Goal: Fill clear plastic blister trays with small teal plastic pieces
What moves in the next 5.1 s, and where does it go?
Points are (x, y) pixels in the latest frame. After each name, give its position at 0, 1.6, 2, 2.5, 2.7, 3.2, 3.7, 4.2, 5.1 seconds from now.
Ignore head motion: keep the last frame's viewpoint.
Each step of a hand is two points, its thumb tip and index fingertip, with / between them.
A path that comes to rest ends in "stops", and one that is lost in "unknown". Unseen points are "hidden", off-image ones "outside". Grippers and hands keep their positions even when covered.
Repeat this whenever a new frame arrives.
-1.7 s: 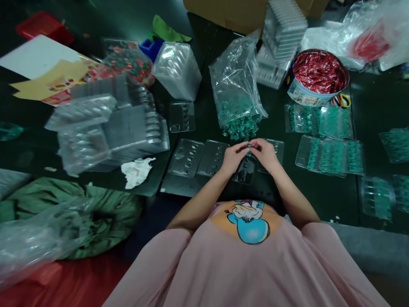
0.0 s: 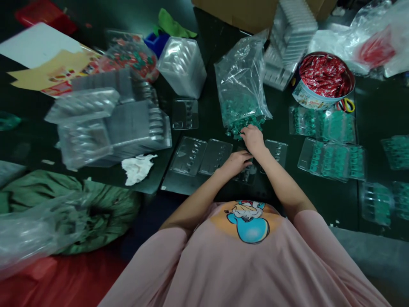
small teal plastic piece: hidden (240, 139) (235, 144) (244, 150) (250, 151) hidden hidden hidden hidden
small teal plastic piece: hidden hidden hidden hidden hidden hidden hidden (245, 147) (248, 161)
right hand: (243, 134)/(240, 135) (242, 142)/(238, 140) (236, 147)/(232, 144) (245, 155)/(242, 152) (254, 154)/(250, 150) (268, 152)/(264, 149) (257, 145)/(252, 142) (247, 148)/(245, 145) (250, 164)/(248, 159)

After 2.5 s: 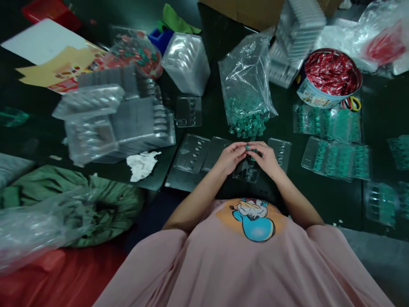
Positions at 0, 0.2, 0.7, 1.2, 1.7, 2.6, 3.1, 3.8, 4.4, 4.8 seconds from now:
clear plastic blister tray: (247, 167) (247, 167) (250, 165) (250, 164) (249, 165) (249, 165) (249, 165) (249, 159) stops
small teal plastic piece: hidden hidden hidden hidden (249, 145) (252, 159) (254, 167) hidden hidden hidden
small teal plastic piece: hidden hidden hidden hidden hidden hidden hidden hidden (252, 142) (250, 153)
left hand: (246, 150)/(245, 146) (246, 149)/(244, 144) (251, 166)/(256, 162) (252, 166)/(257, 165) (248, 152)/(249, 143) (252, 162)/(250, 156) (251, 171)/(253, 167) (251, 171)/(253, 168) (248, 151)/(247, 145) (251, 155)/(247, 152)
right hand: (249, 153)/(246, 150) (258, 153)/(254, 148) (271, 150)/(268, 148) (261, 143)/(256, 140) (251, 146)/(248, 143) (254, 162)/(252, 157) (256, 166)/(258, 164) (261, 145)/(258, 143) (256, 142)/(253, 140) (251, 155)/(251, 151)

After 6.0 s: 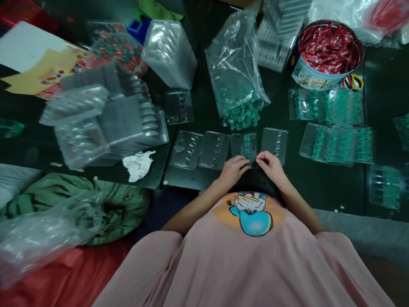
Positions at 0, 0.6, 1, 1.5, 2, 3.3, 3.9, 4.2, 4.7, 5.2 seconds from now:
small teal plastic piece: hidden hidden hidden hidden hidden (258, 155) (274, 143) (278, 139) (282, 126) (278, 132)
left hand: (250, 167)/(251, 164) (248, 167)/(250, 163) (247, 165)/(250, 162) (247, 165)/(249, 162) (251, 166)/(254, 163) (256, 156)/(257, 151) (272, 142)/(274, 138) (274, 138)/(274, 133) (278, 127)/(281, 124) (272, 131)/(278, 130)
right hand: (257, 160)/(257, 160) (258, 160)/(256, 161) (251, 164)/(248, 162) (252, 164)/(249, 162) (260, 134)/(255, 132) (259, 161)/(258, 157) (274, 145)/(273, 147) (282, 141)/(281, 145) (287, 129)/(285, 128) (283, 132)/(278, 131)

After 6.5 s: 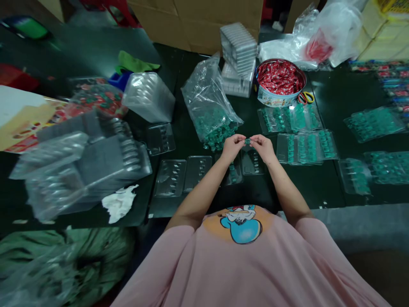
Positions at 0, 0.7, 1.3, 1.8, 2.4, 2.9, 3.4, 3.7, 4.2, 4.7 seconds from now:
small teal plastic piece: (247, 142) (252, 148) (257, 148) (258, 149) (254, 150) (257, 147) (258, 149) (257, 149) (257, 151) hidden
left hand: (245, 141)/(247, 139) (252, 149)/(249, 146) (255, 148)/(256, 144) (254, 151)/(256, 149) (251, 153)/(252, 148) (254, 147)/(254, 140) (255, 149)/(258, 147) (253, 151)/(258, 150) (256, 154)/(259, 149) (239, 141)/(243, 141)
right hand: (250, 142)/(249, 139) (251, 148)/(252, 148) (254, 152)/(256, 150) (255, 150)/(255, 149) (253, 150)/(255, 152) (260, 145)/(264, 148) (261, 150)/(259, 150) (260, 151)/(256, 151) (260, 153)/(256, 150) (257, 155)/(255, 151)

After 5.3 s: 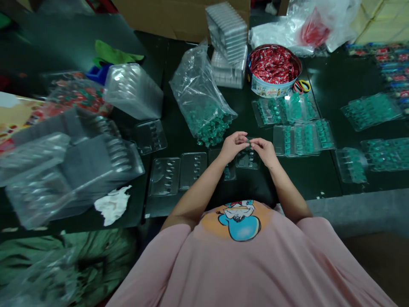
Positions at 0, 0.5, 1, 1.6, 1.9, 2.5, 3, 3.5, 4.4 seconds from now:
small teal plastic piece: (249, 142) (252, 143) (253, 143) (255, 144) (256, 149) hidden hidden hidden hidden
small teal plastic piece: hidden hidden hidden hidden hidden hidden (228, 120) (240, 137) hidden
left hand: (249, 146)/(248, 136) (252, 150)/(253, 138) (252, 149)/(251, 141) (253, 145)/(254, 141) (254, 153)/(257, 149) (251, 152)/(253, 150) (248, 153)/(247, 151) (240, 136)/(238, 134) (251, 160)/(253, 158)
right hand: (250, 144)/(249, 142) (250, 149)/(253, 150) (254, 145)/(256, 146) (255, 145)/(259, 144) (261, 147)/(263, 147) (259, 144)/(260, 144) (232, 123)/(227, 121) (240, 137)/(240, 136) (255, 147)/(254, 146)

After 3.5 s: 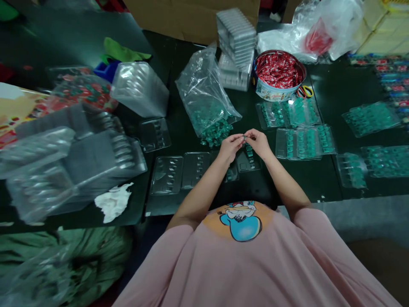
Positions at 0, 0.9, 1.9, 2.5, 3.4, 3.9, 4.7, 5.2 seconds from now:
clear plastic blister tray: (248, 155) (248, 154) (247, 154) (247, 154) (247, 154) (248, 156) (323, 179) (318, 180)
clear plastic blister tray: (196, 171) (196, 171) (196, 171) (196, 171) (196, 171) (196, 171) (197, 170) (206, 173)
small teal plastic piece: hidden hidden (238, 135) (254, 155) hidden hidden hidden hidden
left hand: (245, 137)/(243, 135) (254, 161)/(256, 160) (237, 138)/(235, 129) (254, 158)/(254, 153) (253, 167)/(256, 166) (254, 168)/(257, 166) (223, 168)/(227, 165) (223, 177)/(225, 172)
right hand: (245, 138)/(244, 137) (259, 149)/(257, 147) (239, 138)/(237, 133) (255, 156)/(256, 155) (265, 160)/(264, 161) (264, 159)/(259, 154) (339, 180)/(337, 175) (244, 166)/(240, 162)

